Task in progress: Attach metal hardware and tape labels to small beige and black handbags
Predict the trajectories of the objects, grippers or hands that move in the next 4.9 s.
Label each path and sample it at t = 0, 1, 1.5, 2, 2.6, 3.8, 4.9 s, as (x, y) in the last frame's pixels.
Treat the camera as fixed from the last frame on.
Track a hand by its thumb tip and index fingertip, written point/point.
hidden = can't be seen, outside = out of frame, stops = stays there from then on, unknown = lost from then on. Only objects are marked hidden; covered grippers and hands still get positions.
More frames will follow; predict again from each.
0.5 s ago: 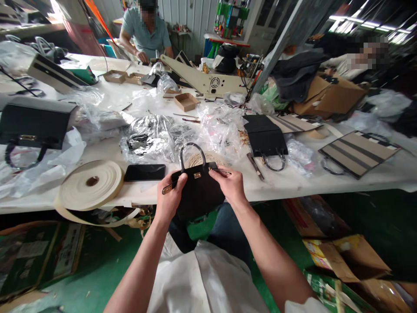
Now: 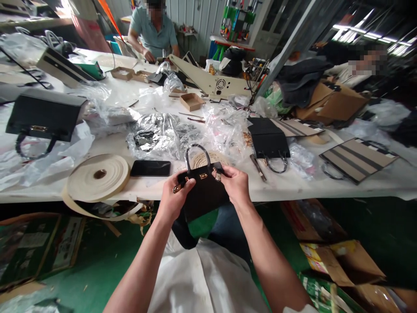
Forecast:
black and beige handbag panel with handle: (204, 190) (231, 201) (291, 217) (228, 229) (216, 187) (212, 185) (213, 188)
left hand: (196, 181)/(192, 174) (269, 244)/(247, 180) (333, 227)/(251, 91) (202, 223)/(193, 226) (205, 168)/(201, 168) (198, 165)/(199, 160) (198, 167)/(201, 159)

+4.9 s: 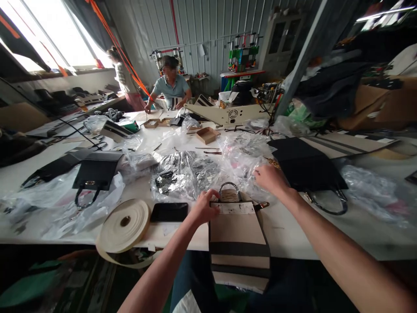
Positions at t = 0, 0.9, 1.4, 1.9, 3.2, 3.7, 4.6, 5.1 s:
black and beige handbag panel with handle: (237, 239) (235, 235) (234, 226) (234, 222) (234, 237) stops
left hand: (216, 210)/(219, 199) (215, 210)/(224, 205) (214, 210)/(223, 206) (215, 210)/(223, 206) (220, 211)/(224, 201) (232, 212)/(223, 208) (227, 217)/(229, 210) (226, 217)/(227, 210)
right hand: (255, 172)/(255, 175) (225, 188)/(234, 167) unknown

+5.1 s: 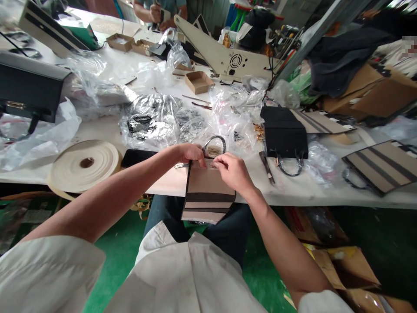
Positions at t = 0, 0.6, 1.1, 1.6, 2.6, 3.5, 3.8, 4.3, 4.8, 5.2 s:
left hand: (206, 169)/(208, 163) (206, 170)/(210, 164) (209, 170)/(211, 166) (210, 169)/(211, 165) (209, 170)/(210, 164) (209, 169)/(208, 163) (209, 169)/(206, 163) (192, 166)/(195, 166) (190, 165)/(197, 160) (190, 165)/(194, 163)
right hand: (218, 163)/(213, 165) (220, 168)/(209, 165) (219, 173)/(209, 167) (228, 164)/(219, 155) (235, 145)/(234, 145) (222, 165)/(219, 166) (221, 166)/(219, 168) (219, 169)/(220, 165) (196, 170)/(194, 164) (193, 167)/(192, 166)

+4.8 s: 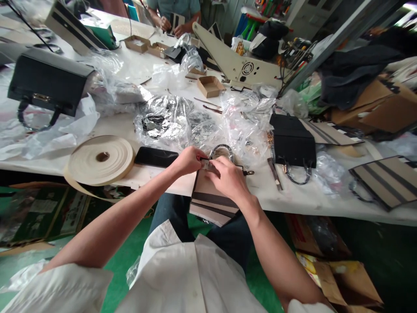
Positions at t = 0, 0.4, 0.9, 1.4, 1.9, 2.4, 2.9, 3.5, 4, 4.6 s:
left hand: (202, 165)/(208, 161) (202, 165)/(205, 164) (201, 166)/(209, 160) (202, 166)/(208, 161) (204, 166)/(207, 161) (201, 166)/(207, 161) (202, 167)/(208, 161) (203, 166)/(208, 160) (206, 157)/(207, 154) (233, 171)/(239, 168)
right hand: (209, 171)/(207, 164) (205, 167)/(204, 166) (206, 168)/(203, 168) (209, 162)/(206, 158) (205, 163)/(204, 162) (211, 162)/(206, 162) (228, 175)/(223, 172) (250, 169)/(250, 163) (239, 176)/(234, 171) (242, 177)/(237, 171)

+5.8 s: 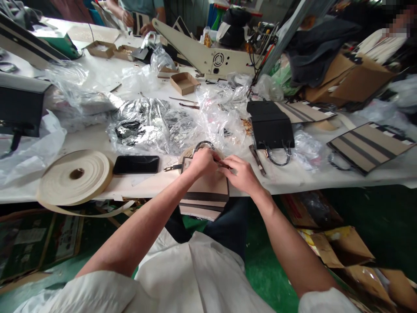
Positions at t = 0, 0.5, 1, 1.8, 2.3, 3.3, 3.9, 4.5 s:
slim metal hand tool: (257, 160) (257, 160) (257, 160) (257, 160) (260, 152) (235, 158) (231, 158) (231, 158)
right hand: (223, 167)/(217, 165) (219, 165)/(219, 161) (218, 165)/(218, 163) (229, 162)/(225, 161) (253, 149)/(256, 148) (233, 137)/(228, 157) (228, 139)/(229, 159) (232, 127)/(238, 149)

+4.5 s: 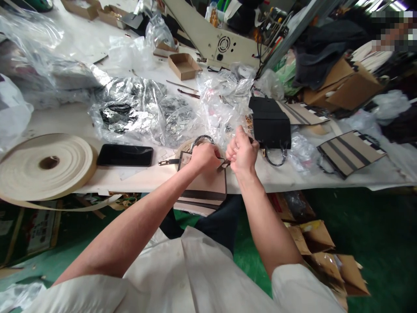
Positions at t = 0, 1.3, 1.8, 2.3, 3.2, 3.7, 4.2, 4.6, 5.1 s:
black and beige handbag panel with handle: (201, 183) (202, 185) (202, 185) (202, 183) (196, 186) (194, 186) stops
slim metal hand tool: (236, 156) (232, 144) (234, 159) (229, 157) (215, 150) (183, 149) (188, 150) (192, 150) (196, 149)
left hand: (215, 163)/(219, 160) (215, 164)/(219, 159) (213, 165)/(219, 160) (213, 163)/(220, 159) (183, 161)/(184, 155) stops
right hand: (243, 123)/(244, 148) (238, 108)/(239, 135) (242, 134)/(237, 158) (231, 136)/(229, 157) (219, 123)/(217, 152) (189, 124)/(192, 150) unknown

